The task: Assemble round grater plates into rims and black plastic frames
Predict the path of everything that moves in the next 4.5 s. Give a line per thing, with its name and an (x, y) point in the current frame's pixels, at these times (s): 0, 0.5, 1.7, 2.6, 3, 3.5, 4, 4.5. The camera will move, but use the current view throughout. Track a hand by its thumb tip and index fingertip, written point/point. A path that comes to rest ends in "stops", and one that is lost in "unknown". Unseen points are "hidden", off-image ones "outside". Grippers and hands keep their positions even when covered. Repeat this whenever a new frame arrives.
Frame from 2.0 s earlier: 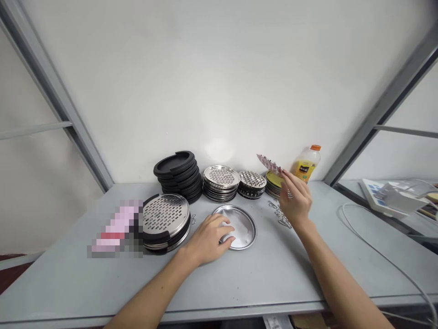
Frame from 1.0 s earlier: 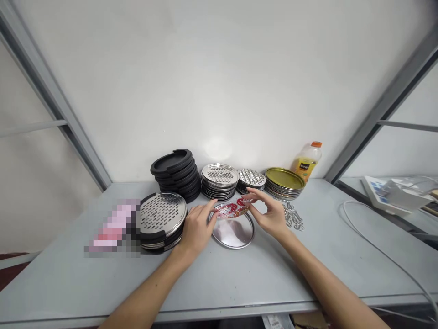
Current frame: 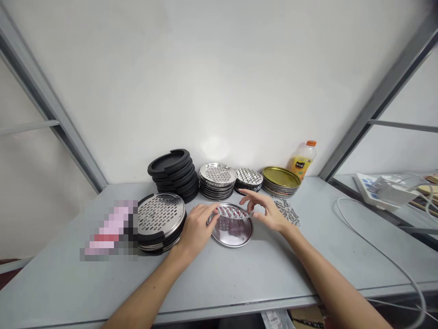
small spiked metal grater disc: (232, 211) (234, 217) (229, 220) (231, 223) (231, 224) (231, 224) (231, 226) (231, 229)
left hand: (217, 215)/(221, 206) (224, 225)/(230, 220) (227, 245)/(219, 203) (228, 246)/(222, 209) unknown
right hand: (249, 213)/(241, 191) (248, 195)/(244, 201) (238, 205)/(234, 201) (241, 214)/(236, 210) (245, 216)/(237, 211) (243, 214)/(236, 211) (240, 213)/(236, 211) (239, 219)/(233, 217)

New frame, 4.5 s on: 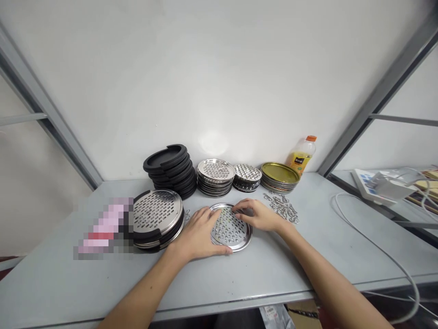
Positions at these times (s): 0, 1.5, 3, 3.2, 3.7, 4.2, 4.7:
left hand: (231, 254)/(224, 211) (229, 267)/(224, 210) (228, 262)/(224, 206) (227, 263)/(225, 208) (228, 265)/(227, 209) (230, 264)/(225, 210) (227, 261)/(223, 208)
right hand: (238, 215)/(231, 213) (228, 220)/(223, 210) (227, 225)/(220, 213) (228, 221)/(222, 210) (228, 220)/(222, 201) (227, 222)/(221, 206) (226, 221)/(221, 210)

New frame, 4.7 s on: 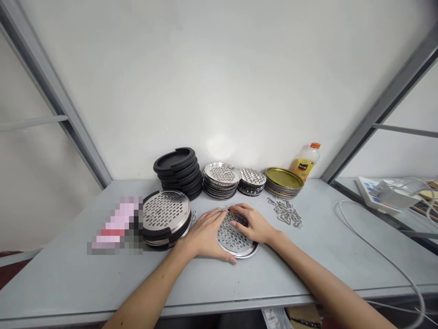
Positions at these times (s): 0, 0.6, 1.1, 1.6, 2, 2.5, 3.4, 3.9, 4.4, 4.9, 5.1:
shallow round silver metal tray: (235, 233) (238, 226) (235, 222) (234, 222) (234, 222) (234, 224) (235, 223) (239, 228) stops
small spiked metal grater disc: (235, 232) (238, 225) (235, 221) (235, 221) (234, 221) (234, 223) (234, 221) (239, 227) stops
left hand: (233, 262)/(229, 210) (236, 250)/(229, 208) (234, 243)/(227, 207) (235, 242)/(225, 207) (234, 242)/(226, 208) (235, 244)/(225, 208) (234, 244)/(226, 204) (235, 254)/(231, 208) (235, 252)/(231, 209) (234, 249)/(225, 201) (233, 247)/(226, 204)
right hand: (232, 223)/(227, 212) (244, 206)/(239, 205) (241, 212)/(236, 208) (240, 214)/(235, 206) (241, 212)/(236, 210) (241, 212)/(235, 212) (244, 209)/(238, 206) (245, 212)/(243, 215) (251, 217)/(249, 219) (251, 211)/(250, 215) (255, 202)/(252, 202)

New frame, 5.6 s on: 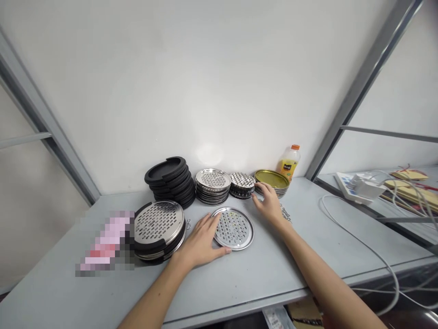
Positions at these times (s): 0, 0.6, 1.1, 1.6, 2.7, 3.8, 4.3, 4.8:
shallow round silver metal tray: (231, 228) (232, 228) (232, 228) (227, 225) (230, 227) (236, 231) stops
perforated silver grater lid with rim: (213, 179) (213, 179) (213, 179) (213, 179) (250, 176) (253, 223) (237, 223) (237, 224)
left hand: (229, 251)/(221, 213) (230, 251)/(222, 213) (229, 250)/(222, 213) (226, 244)/(219, 212) (221, 238)/(217, 212) (235, 248)/(225, 205) (233, 254)/(222, 205) (235, 252)/(220, 204)
right hand: (253, 193)/(253, 184) (244, 187)/(245, 181) (245, 188)/(245, 179) (226, 190)/(223, 187) (264, 179)/(259, 177) (239, 192)/(243, 205) (236, 195)/(238, 205) (237, 197)/(243, 207)

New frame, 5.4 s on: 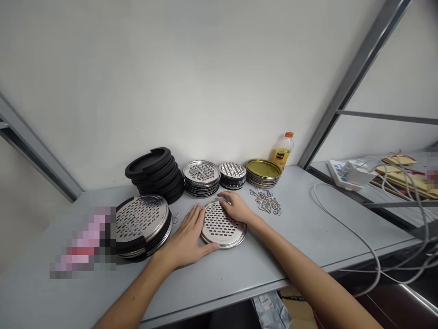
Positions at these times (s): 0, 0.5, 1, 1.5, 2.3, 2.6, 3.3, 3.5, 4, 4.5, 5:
shallow round silver metal tray: (223, 228) (227, 229) (223, 224) (219, 220) stops
left hand: (216, 246)/(207, 208) (222, 248)/(212, 208) (219, 244)/(211, 209) (213, 235)/(207, 203) (214, 239)/(207, 203) (216, 240)/(207, 206) (219, 238)/(214, 212) stops
right hand: (220, 200)/(216, 196) (220, 196)/(217, 197) (218, 197)/(216, 199) (219, 193)/(216, 190) (215, 199)/(212, 199) (215, 204)/(212, 201) (218, 199)/(214, 198) (219, 198)/(215, 197) (217, 204)/(212, 201) (215, 204)/(209, 204) (215, 205)/(207, 203)

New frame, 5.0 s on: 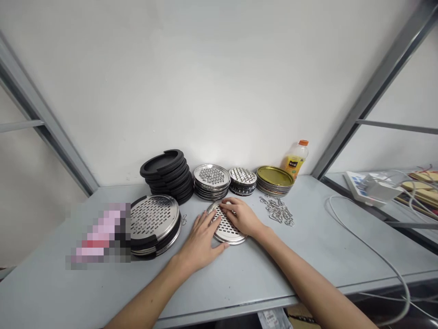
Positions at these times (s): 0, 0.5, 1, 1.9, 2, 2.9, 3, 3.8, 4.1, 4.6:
shallow round silver metal tray: (227, 225) (229, 227) (230, 225) (229, 225) (229, 225) (230, 224) (228, 225) (226, 208) (227, 210) (231, 198)
perforated silver grater lid with rim: (227, 221) (229, 224) (229, 220) (229, 222) (229, 221) (230, 220) (228, 221) (225, 201) (226, 205) (229, 195)
left hand: (226, 245)/(224, 219) (226, 251)/(222, 214) (226, 242)/(222, 212) (226, 244)/(220, 214) (226, 243)/(221, 214) (226, 243)/(222, 215) (225, 243)/(222, 216) (213, 212)/(216, 215) (216, 213)/(218, 216) (222, 216)/(222, 210)
right hand: (225, 209)/(217, 207) (226, 208)/(219, 207) (226, 206)/(221, 205) (225, 209)/(218, 207) (225, 208)/(219, 206) (224, 208)/(218, 207) (224, 208)/(219, 208) (237, 199)/(233, 194) (241, 195)/(233, 191) (244, 189)/(235, 189)

